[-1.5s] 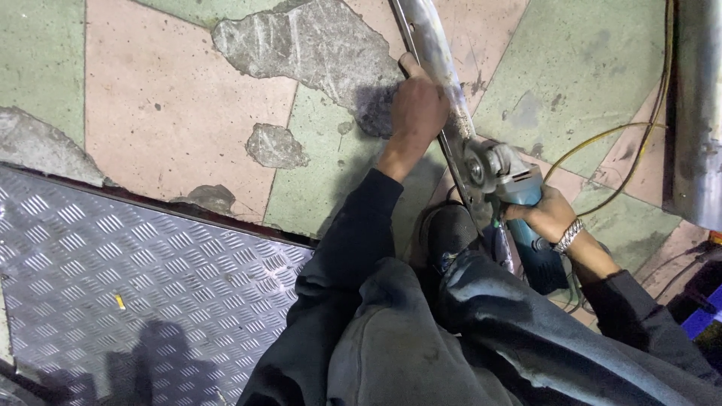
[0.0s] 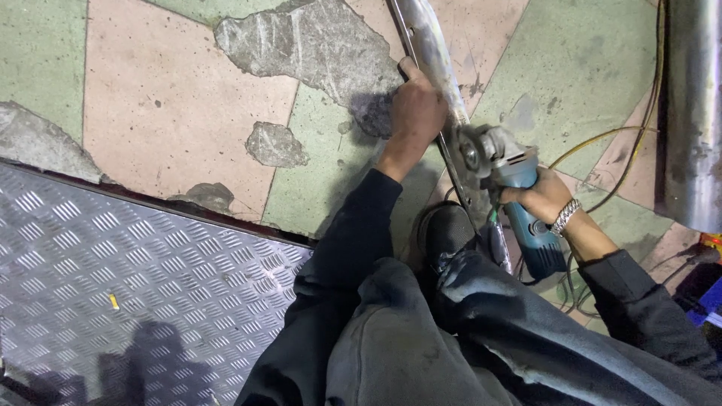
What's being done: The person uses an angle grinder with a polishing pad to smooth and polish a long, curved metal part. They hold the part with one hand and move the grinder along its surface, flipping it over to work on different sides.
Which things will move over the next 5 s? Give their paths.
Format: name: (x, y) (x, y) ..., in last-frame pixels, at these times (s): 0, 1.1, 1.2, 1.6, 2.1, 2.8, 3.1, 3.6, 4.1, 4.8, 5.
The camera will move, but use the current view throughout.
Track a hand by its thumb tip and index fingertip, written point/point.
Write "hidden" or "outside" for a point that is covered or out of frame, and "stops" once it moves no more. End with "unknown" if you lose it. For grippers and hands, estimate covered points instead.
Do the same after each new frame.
long curved chrome exhaust shield: (452, 117) (452, 113) (452, 114) (449, 109) (449, 105) (452, 110) (454, 116) (454, 120) (438, 110) outside outside
teal angle grinder: (520, 197) (519, 192) (520, 192) (514, 183) (517, 173) (517, 184) (531, 180) (529, 207) (553, 204) (546, 200) (544, 198)
left hand: (441, 97)/(419, 66) (430, 96)/(406, 58) (432, 97)/(410, 62) (429, 95)/(410, 62) (434, 87)/(409, 59) (439, 94)/(418, 67) (440, 84)/(423, 69) (441, 94)/(416, 69) (419, 84)/(407, 67) outside outside
right hand: (500, 199)/(508, 183) (498, 191)/(504, 172) (495, 192)/(506, 173) (492, 182)/(502, 163) (495, 173)/(506, 156) (497, 185)/(506, 167) (511, 179)/(522, 169) (512, 213)/(515, 195) (539, 205)/(550, 201) (539, 192)/(540, 191) (535, 195)/(535, 193)

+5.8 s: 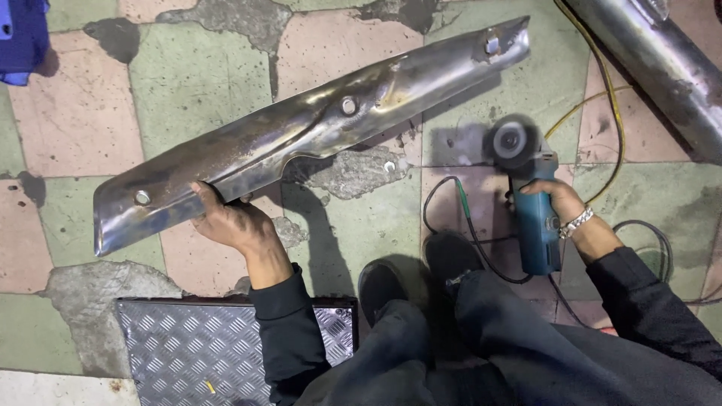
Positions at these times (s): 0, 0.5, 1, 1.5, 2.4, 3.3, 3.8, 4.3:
long curved chrome exhaust shield: (307, 126) (329, 128) (339, 133) (334, 159) (347, 155) (374, 137) (400, 123) (389, 137)
teal angle grinder: (532, 201) (539, 194) (538, 193) (533, 191) (536, 177) (556, 182) (531, 176) (455, 157)
left hand: (193, 182)/(197, 195) (233, 185)/(234, 195) (246, 175)/(249, 181) (267, 193)/(264, 195) (280, 187)/(280, 191) (328, 165)/(329, 180) (371, 212)/(353, 185) (363, 216)/(345, 197)
right hand: (528, 186)/(527, 179) (531, 188)/(516, 176) (532, 191)/(519, 176) (536, 189)/(520, 177) (542, 183)/(519, 169) (572, 179)/(572, 177) (514, 190)/(521, 155) (448, 173)/(448, 136)

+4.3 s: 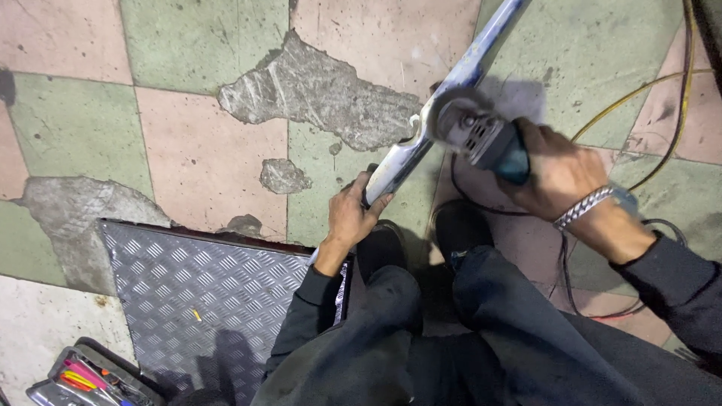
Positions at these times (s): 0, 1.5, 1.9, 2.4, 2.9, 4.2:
long curved chrome exhaust shield: (438, 108) (442, 137) (440, 132) (439, 118) (449, 118) (432, 127)
teal angle grinder: (519, 152) (524, 159) (523, 160) (504, 151) (508, 138) (483, 159)
left hand: (390, 196)/(373, 170) (401, 197)/(390, 177) (400, 196)/(391, 174) (410, 175)/(398, 150) (389, 214)/(348, 183) (369, 211)/(353, 195)
right hand: (506, 170)/(517, 125) (487, 174)/(518, 117) (496, 186)/(516, 121) (489, 188)/(517, 131) (495, 176)/(528, 115) (473, 183)/(488, 134)

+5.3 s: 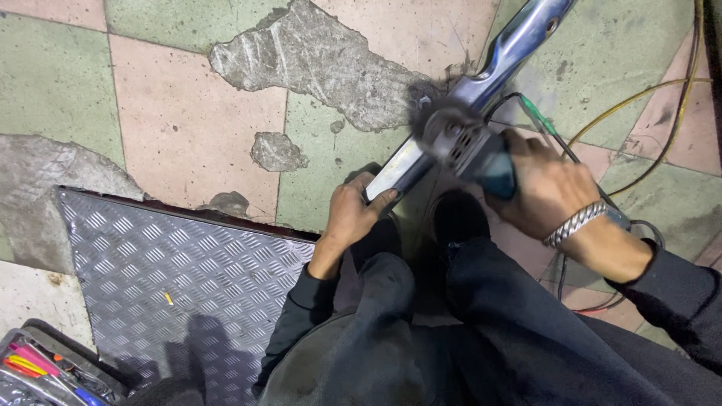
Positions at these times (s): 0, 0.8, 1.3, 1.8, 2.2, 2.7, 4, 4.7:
long curved chrome exhaust shield: (463, 101) (463, 105) (457, 106) (446, 79) (445, 84) (452, 86) (441, 88) (447, 90)
teal angle grinder: (499, 167) (512, 147) (509, 145) (547, 144) (497, 162) (549, 102) (475, 178) (465, 203)
left hand: (394, 191)/(382, 177) (398, 195)/(385, 179) (400, 196)/(390, 182) (382, 191)/(367, 175) (387, 187)/(367, 189) (382, 190)/(360, 179) (361, 177)/(359, 192) (361, 175)/(365, 199)
right hand: (493, 184)/(502, 146) (491, 178)/(538, 121) (498, 183)/(534, 119) (532, 180)/(571, 124) (477, 197)/(508, 141) (527, 141)/(572, 85) (470, 214)/(490, 148) (458, 233)/(469, 164)

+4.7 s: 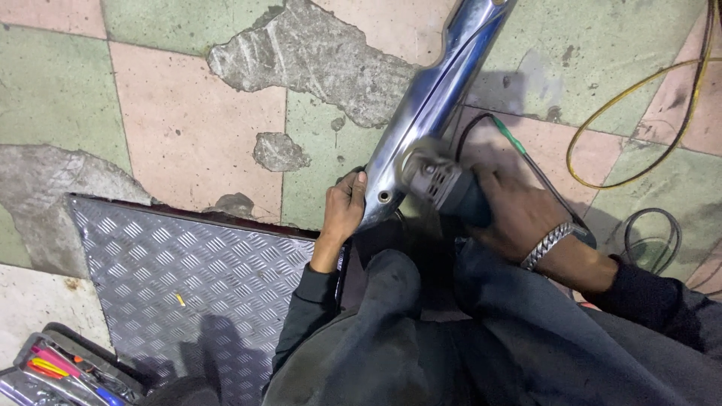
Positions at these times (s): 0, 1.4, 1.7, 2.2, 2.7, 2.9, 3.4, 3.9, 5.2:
long curved chrome exhaust shield: (443, 82) (429, 65) (430, 60) (282, 61) (288, 46) (293, 50) (302, 92) (370, 137) (387, 135)
teal angle grinder: (465, 197) (474, 170) (467, 180) (542, 154) (550, 160) (554, 166) (561, 170) (480, 192) (505, 169)
left hand: (359, 172)/(365, 197) (358, 162)/(365, 192) (357, 161)/(364, 187) (349, 172)/(370, 162) (375, 153)/(366, 160) (290, 95)/(336, 48) (358, 109)/(344, 68) (405, 116)/(386, 127) (409, 117)/(387, 130)
right hand: (458, 228)/(468, 158) (464, 203)/(490, 144) (463, 216)/(481, 154) (516, 185)/(558, 134) (522, 184)/(563, 150) (523, 183)/(563, 162) (531, 189)/(576, 152) (466, 224)/(493, 179) (486, 194)/(518, 156)

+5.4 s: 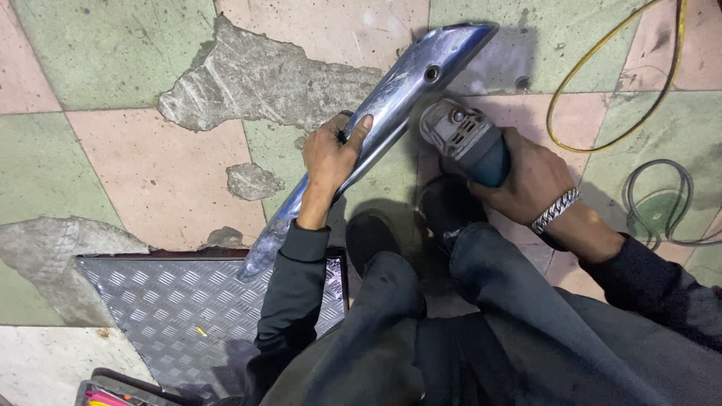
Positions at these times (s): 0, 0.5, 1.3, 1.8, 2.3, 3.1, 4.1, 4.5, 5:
long curved chrome exhaust shield: (357, 147) (357, 146) (360, 144) (364, 129) (366, 130) (366, 124) (428, 37) (432, 47) (437, 43)
teal angle grinder: (483, 156) (486, 154) (486, 152) (470, 173) (505, 154) (537, 130) (506, 122) (472, 137) (496, 122)
left hand: (372, 123)/(355, 139) (370, 120)/(355, 139) (363, 113)/(353, 139) (344, 96)/(346, 129) (343, 101)/(349, 136) (353, 103)/(338, 137) (348, 192)/(331, 172) (350, 198)/(332, 179) (354, 193)/(336, 170)
right hand: (469, 187)/(498, 139) (469, 187)/(501, 144) (473, 185)/(503, 140) (456, 206)/(484, 157) (472, 186)/(514, 135) (504, 153)/(551, 99) (485, 157)/(519, 104) (460, 170)/(483, 111) (480, 160)/(517, 106)

